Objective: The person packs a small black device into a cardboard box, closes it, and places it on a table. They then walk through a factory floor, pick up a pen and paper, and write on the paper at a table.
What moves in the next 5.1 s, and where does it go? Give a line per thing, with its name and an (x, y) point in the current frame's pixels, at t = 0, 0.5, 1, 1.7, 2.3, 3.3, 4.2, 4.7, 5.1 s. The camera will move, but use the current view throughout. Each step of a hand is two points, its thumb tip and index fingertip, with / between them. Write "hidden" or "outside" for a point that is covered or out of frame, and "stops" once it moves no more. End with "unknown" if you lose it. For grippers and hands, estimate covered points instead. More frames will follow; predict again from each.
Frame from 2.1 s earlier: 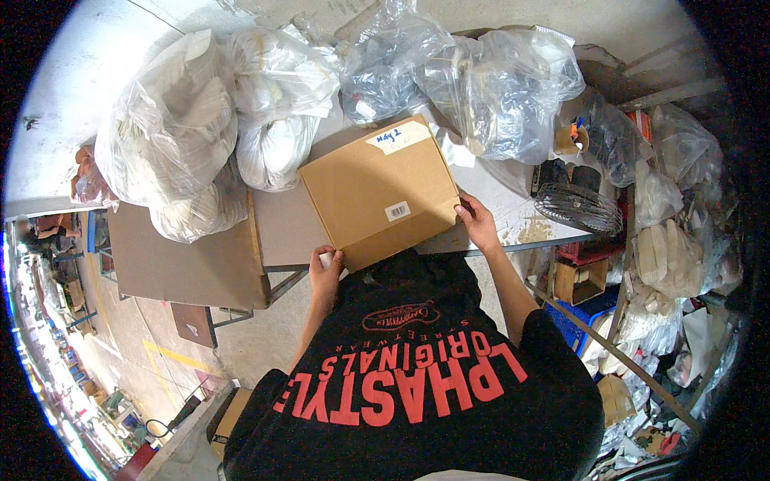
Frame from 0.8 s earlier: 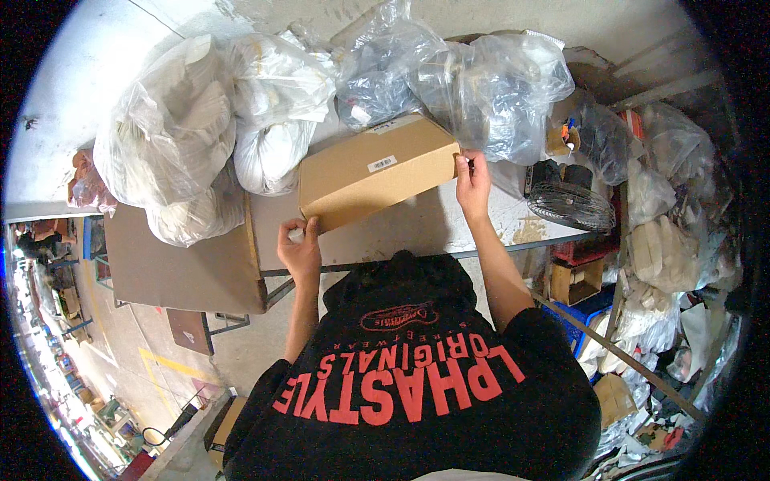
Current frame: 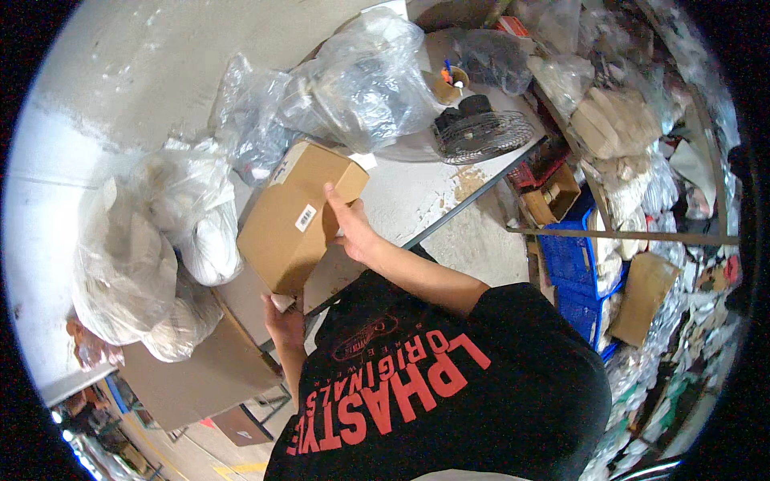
brown cardboard box with barcode label: (298, 216) (346, 193) (609, 163) (537, 153) (507, 128) stops
small white label roll: (283, 302) (327, 274) (375, 244) (408, 252) (410, 257) (485, 215) (479, 231) (475, 240) hidden
wooden table drawer: hidden hidden hidden hidden hidden hidden (463, 217) (495, 196) (495, 196)
left hand: (266, 292)/(273, 279) (293, 296)/(307, 271) (363, 233)/(367, 229) (394, 241)/(403, 243) (398, 246)/(404, 246) (462, 204)/(450, 183) (437, 242)/(399, 212) (424, 248)/(399, 203) (430, 242)/(399, 202)
right hand: (332, 184)/(337, 191) (375, 183)/(389, 163) (643, 184)/(632, 170) (552, 158)/(541, 153) (529, 136)/(521, 137) (484, 201)/(479, 200) (466, 208)/(466, 211) (469, 230)/(463, 238) (412, 220)/(414, 215)

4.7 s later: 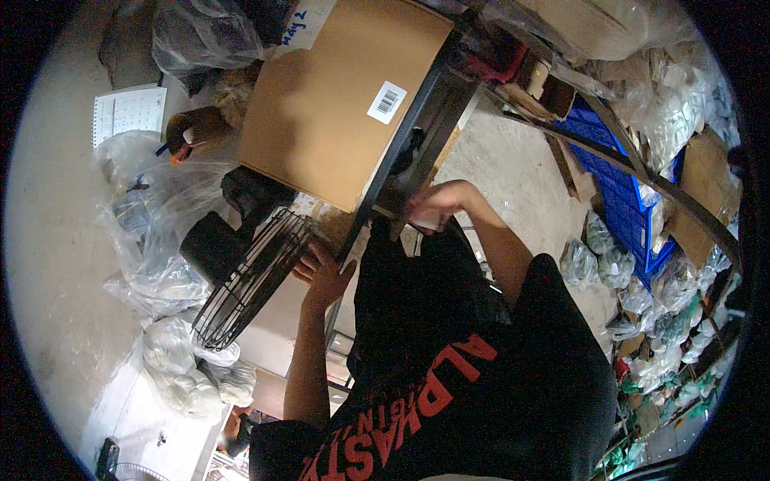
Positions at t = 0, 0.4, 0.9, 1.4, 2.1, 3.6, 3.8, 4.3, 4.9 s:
left hand: (357, 265)/(303, 237) (355, 265)/(301, 239) (359, 265)/(322, 250) (368, 252)/(355, 234) (286, 374)/(279, 372) (253, 214)/(246, 194) (254, 179)/(253, 158) (260, 170)/(256, 150) (274, 153)/(272, 135)
right hand: (408, 214)/(407, 221) (364, 186)/(364, 177) (435, 185)/(439, 193) (403, 145)/(399, 145) (426, 297)/(414, 283) (423, 221)/(418, 215) (438, 194)/(438, 199) (471, 238)/(461, 220) (441, 195)/(429, 187)

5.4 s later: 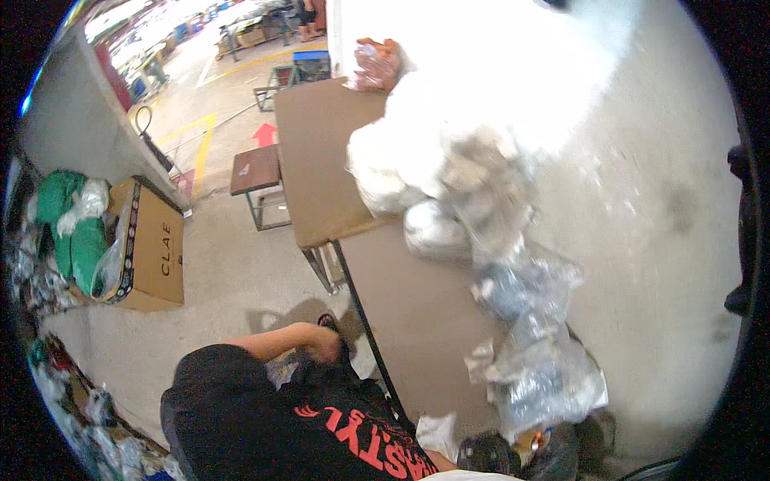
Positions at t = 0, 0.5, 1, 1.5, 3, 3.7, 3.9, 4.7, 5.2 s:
left hand: (332, 364)/(328, 364) (242, 374)/(247, 377) (244, 351)/(250, 356) (180, 263)/(185, 271) (180, 95)/(181, 104) (181, 92)/(181, 96) (178, 93)/(178, 97) (168, 83)/(169, 85) (178, 77)/(178, 79)
right hand: (405, 448)/(402, 437) (380, 350)/(372, 346) (324, 254)/(320, 262) (239, 172)/(243, 180) (214, 101)/(221, 101) (204, 77)/(207, 78) (202, 75)/(206, 75) (209, 67)/(211, 69) (199, 56)/(200, 58)

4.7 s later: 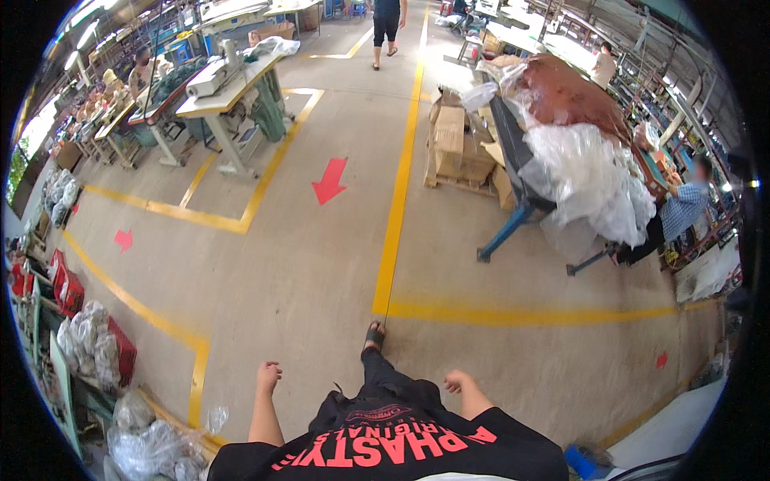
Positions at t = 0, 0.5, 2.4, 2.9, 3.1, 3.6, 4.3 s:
left hand: (275, 370)/(278, 366) (306, 298)/(306, 307) (333, 60)/(334, 63) (338, 49)/(339, 52) (341, 33)/(342, 35) (350, 39)/(350, 41) (349, 16)/(349, 17)
right hand: (439, 380)/(440, 384) (391, 215)/(391, 222) (380, 64)/(382, 69) (376, 55)/(378, 58) (375, 48)/(377, 51) (380, 38)/(382, 40) (378, 30)/(379, 31)

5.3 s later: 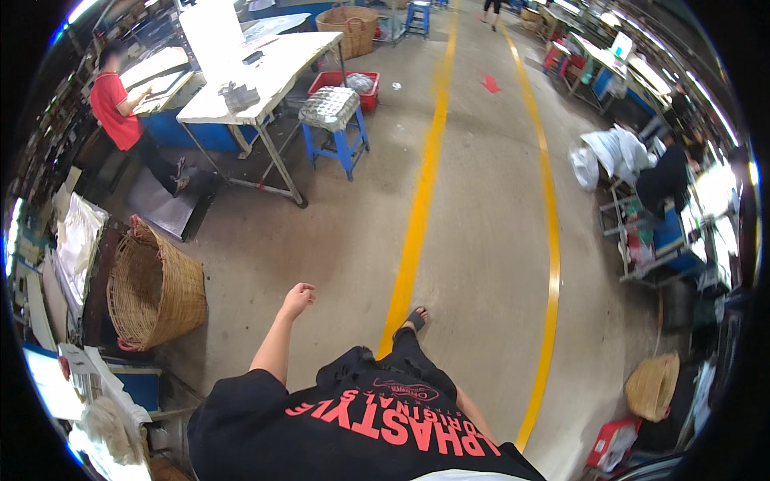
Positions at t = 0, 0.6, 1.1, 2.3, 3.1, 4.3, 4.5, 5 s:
left hand: (307, 295)/(312, 292) (354, 274)/(357, 282) (390, 109)/(390, 111) (302, 240)/(306, 244) (184, 237)/(188, 239) (169, 164)/(173, 165) (167, 158)/(168, 159) (174, 170)/(178, 175)
right hand: (442, 389)/(436, 389) (487, 237)/(483, 244) (476, 135)/(479, 141) (240, 78)/(239, 82) (219, 93)/(230, 89) (289, 76)/(291, 88) (282, 83)/(286, 95) (270, 89)/(275, 101)

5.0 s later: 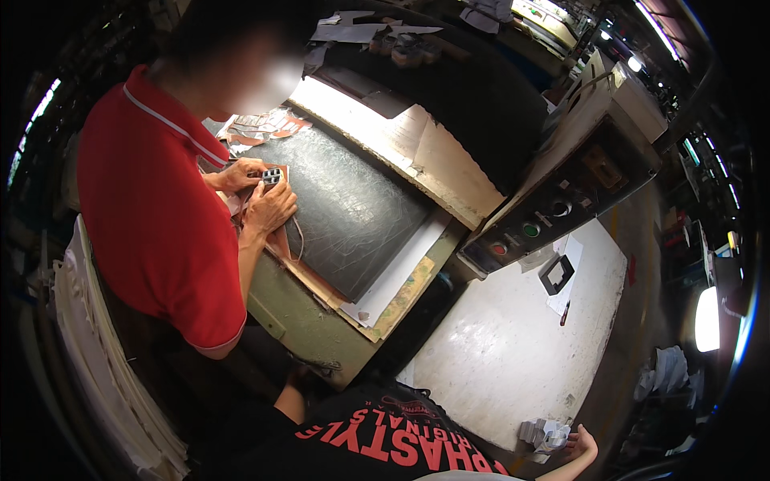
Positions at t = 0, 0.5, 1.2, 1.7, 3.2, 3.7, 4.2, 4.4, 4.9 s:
left hand: (313, 362)/(317, 363) (310, 363)/(315, 365) (322, 379)/(326, 383) (453, 446)/(446, 447) (532, 466)/(528, 464) (567, 443)/(563, 444) (646, 325)/(643, 323) (651, 305)/(647, 304) (643, 292)/(640, 297)
right hand: (572, 435)/(563, 443) (574, 425)/(568, 432) (566, 447)/(564, 449) (561, 476)/(561, 473) outside (620, 454)/(618, 450) (670, 375)/(666, 377) (684, 329)/(681, 335) (675, 281)/(675, 286)

